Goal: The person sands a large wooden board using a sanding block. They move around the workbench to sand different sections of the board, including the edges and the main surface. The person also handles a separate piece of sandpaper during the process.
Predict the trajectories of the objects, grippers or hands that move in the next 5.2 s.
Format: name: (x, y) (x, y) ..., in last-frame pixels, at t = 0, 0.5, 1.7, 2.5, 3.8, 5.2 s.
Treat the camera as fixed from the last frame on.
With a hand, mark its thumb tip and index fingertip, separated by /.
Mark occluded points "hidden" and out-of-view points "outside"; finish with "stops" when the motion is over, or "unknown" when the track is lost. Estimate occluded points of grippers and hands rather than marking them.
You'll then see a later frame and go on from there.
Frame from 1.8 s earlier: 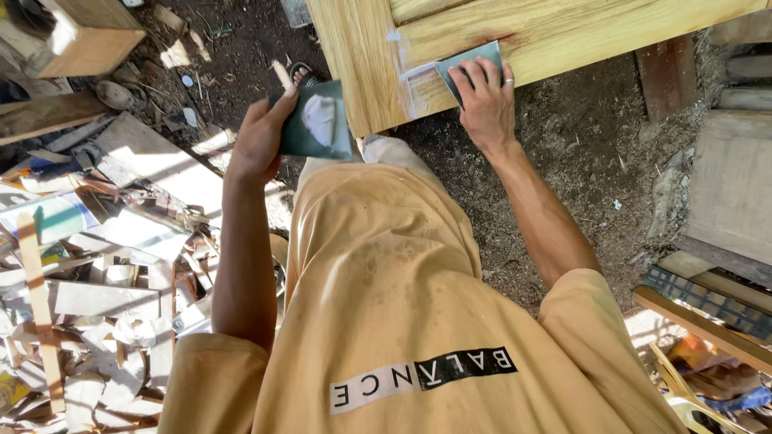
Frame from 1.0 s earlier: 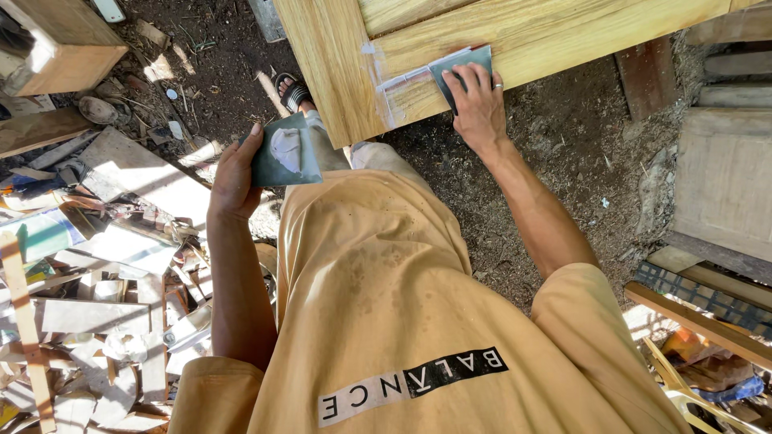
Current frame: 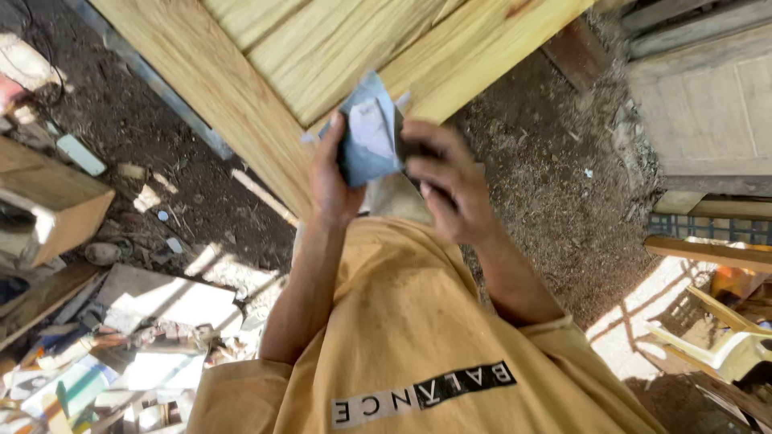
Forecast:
metal scraper plate with a lump of putty: (368, 133) (476, 49) (491, 146) (564, 185) (742, 27) (718, 47)
dark metal putty spreader: (416, 147) (527, 41) outside outside outside outside
left hand: (332, 116)/(358, 109) (456, 18)/(464, 19) (470, 148)/(469, 140) (549, 200)/(550, 191) (730, 50)/(723, 39) (712, 70)/(710, 56)
right hand: (421, 195)/(408, 176) (539, 65)/(520, 45) (568, 10)/outside outside outside outside

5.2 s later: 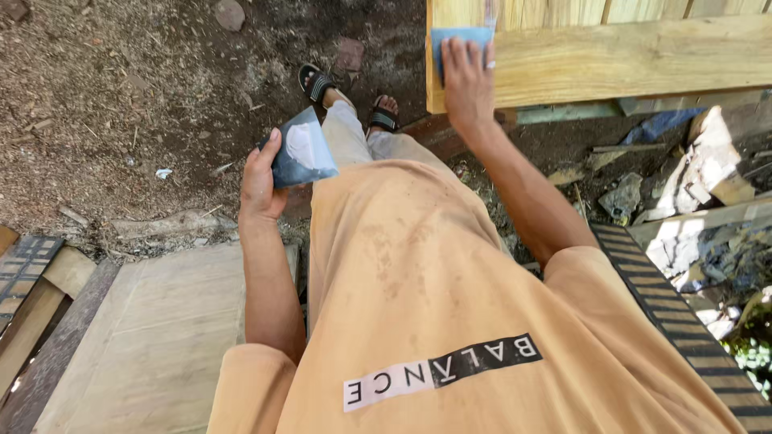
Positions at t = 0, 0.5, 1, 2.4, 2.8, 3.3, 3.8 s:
metal scraper plate with a lump of putty: (302, 151) (299, 153) (316, 156) (356, 124) (393, 153) (493, 5) outside
dark metal putty spreader: (461, 52) (486, 52) (506, 59) (552, 29) (550, 15) outside hidden
left hand: (276, 135)/(293, 143) (274, 136)/(291, 139) (292, 134)/(308, 141) (330, 107)/(343, 111) (369, 140)/(380, 134) outside outside
right hand: (468, 77)/(452, 44) (485, 73)/(476, 41) (506, 73)/(500, 47) (569, 30)/(543, 30) (562, 5)/(537, 12) (609, 17)/outside outside

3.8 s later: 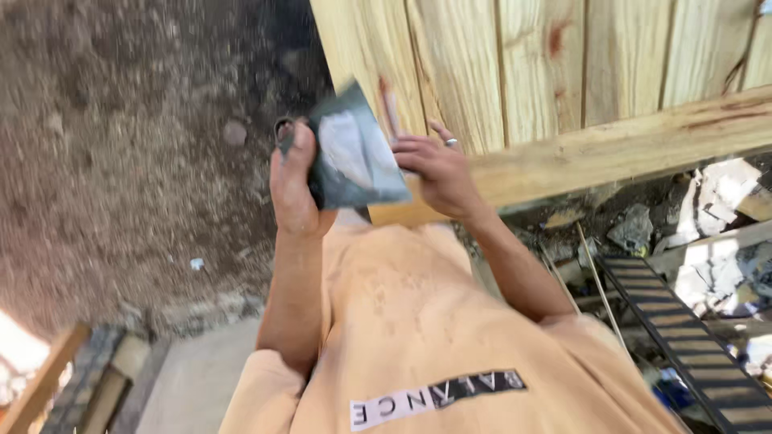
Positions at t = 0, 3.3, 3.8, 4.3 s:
metal scraper plate with a lump of putty: (350, 151) outside outside outside
left hand: (306, 130)/(328, 130) outside outside outside
right hand: (415, 161)/(396, 157) outside outside outside

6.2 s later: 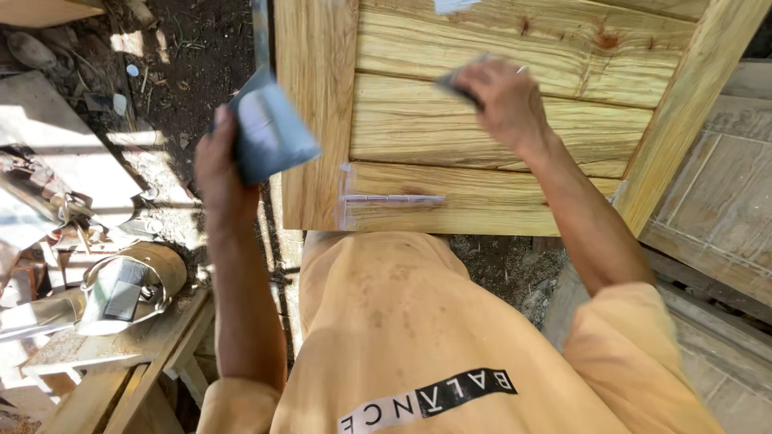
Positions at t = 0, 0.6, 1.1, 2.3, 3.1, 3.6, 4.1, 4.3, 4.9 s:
metal scraper plate with a lump of putty: (268, 127) (315, 234) (303, 220) (308, 240) (298, 249) (381, 177) (477, 215) (504, 225) (552, 291)
dark metal putty spreader: (463, 82) (490, 14) (485, 22) (468, 34) (487, 23) (477, 169) (528, 224) (556, 212) (592, 278)
left hand: (230, 110)/(256, 119) (290, 216)/(305, 222) (278, 203)/(293, 211) (283, 221)/(299, 226) (272, 235)/(287, 240) (346, 164)/(369, 153) (445, 200)/(463, 189) (470, 221)/(484, 206) (528, 296)/(538, 280)
right hand: (468, 92)/(453, 77) (486, 46)/(486, 3) (485, 56)/(480, 17) (488, 48)/(472, 21) (499, 41)/(490, 25) (485, 190)/(503, 157) (524, 233)/(527, 237) (571, 235)/(553, 231) (566, 233)/(555, 247)

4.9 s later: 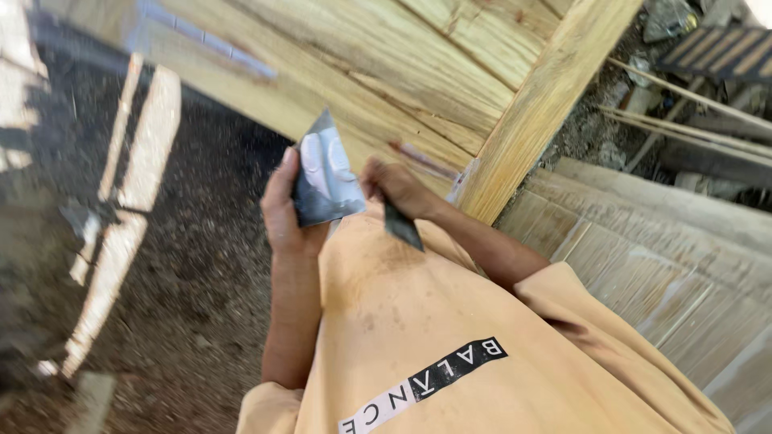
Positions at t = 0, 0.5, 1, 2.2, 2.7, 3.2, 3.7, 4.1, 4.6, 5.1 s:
metal scraper plate with a lump of putty: (324, 172) (403, 253) (485, 206) (457, 189) (453, 187) (459, 184) stops
dark metal putty spreader: (402, 224) (501, 205) (625, 88) (353, 31) (359, 31) (367, 36) (345, 22) (344, 25) (344, 24) (344, 12)
left hand: (289, 160)/(311, 147) (366, 241)/(386, 226) (456, 208)/(469, 191) (440, 212)/(439, 196) (440, 209)/(441, 194) stops
right hand: (384, 149)/(373, 174) (508, 200)/(507, 186) (626, 98)/(602, 98) (372, 15)/(368, 48) (388, 10)/(377, 44) (386, 14)/(382, 55) (360, 6)/(358, 35) (365, 3)/(355, 40) outside/(353, 39) outside/(357, 30)

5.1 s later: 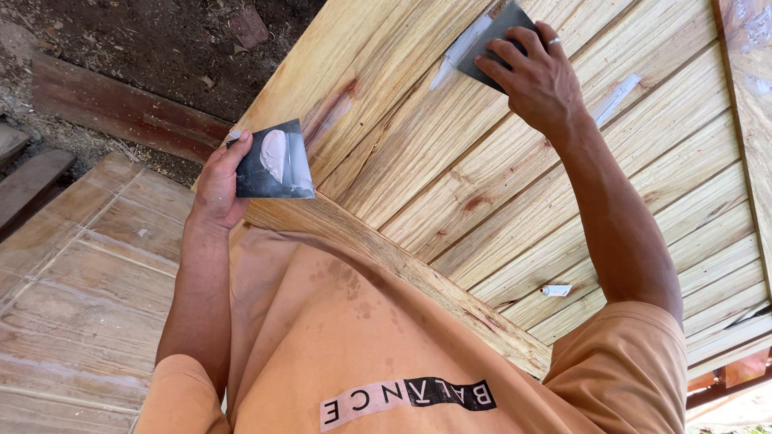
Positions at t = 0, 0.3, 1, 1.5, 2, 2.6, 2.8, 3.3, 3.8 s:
metal scraper plate with a lump of putty: (274, 162) (275, 163) (279, 162) (275, 164) (281, 164) (275, 168) (277, 165) (276, 170) (320, 140)
dark metal putty spreader: (497, 47) (480, 45) (479, 64) (471, 61) (471, 64) (471, 62) (472, 64) (514, 24) (513, 31)
left hand: (242, 134)/(264, 137) (244, 136)/(265, 140) (251, 134)/(272, 138) (246, 137)/(266, 140) (253, 137)/(274, 141) (247, 141)/(268, 146) (249, 138)/(270, 142) (250, 142)/(270, 145) (302, 106)/(324, 107)
right hand: (511, 76)/(475, 59) (493, 74)/(461, 56) (494, 101)/(461, 82) (474, 87)/(447, 73) (491, 105)/(454, 85) (487, 93)/(449, 76) (493, 103)/(456, 81) (524, 65)/(496, 34) (533, 73)/(500, 41)

